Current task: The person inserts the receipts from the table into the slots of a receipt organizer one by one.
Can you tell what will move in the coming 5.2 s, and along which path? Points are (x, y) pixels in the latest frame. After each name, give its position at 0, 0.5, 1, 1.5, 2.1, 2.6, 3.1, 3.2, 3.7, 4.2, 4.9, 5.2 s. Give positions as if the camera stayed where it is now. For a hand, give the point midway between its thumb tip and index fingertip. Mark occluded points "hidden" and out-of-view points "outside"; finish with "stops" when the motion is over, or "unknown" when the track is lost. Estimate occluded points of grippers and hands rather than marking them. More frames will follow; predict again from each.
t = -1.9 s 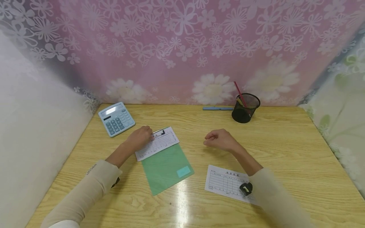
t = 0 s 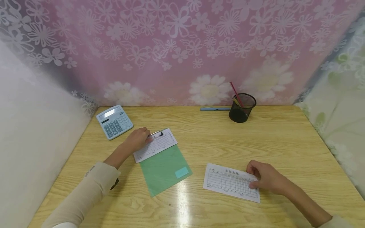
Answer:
white printed receipt: (232, 182) (232, 177) (235, 169) (241, 166) (233, 160) (208, 145) (175, 149) (171, 151) (159, 150) (157, 149) (155, 145) (154, 145)
right hand: (251, 180) (252, 176) (255, 166) (256, 157) (249, 156) (229, 148) (198, 145) (193, 146) (181, 146) (179, 146) (176, 144) (176, 143)

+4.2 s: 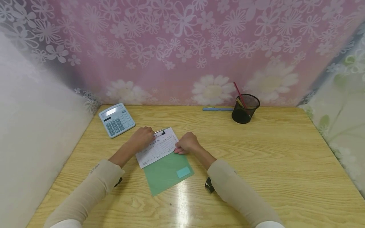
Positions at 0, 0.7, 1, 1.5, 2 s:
right hand: (181, 145) (178, 143) (178, 142) (179, 143) (188, 143)

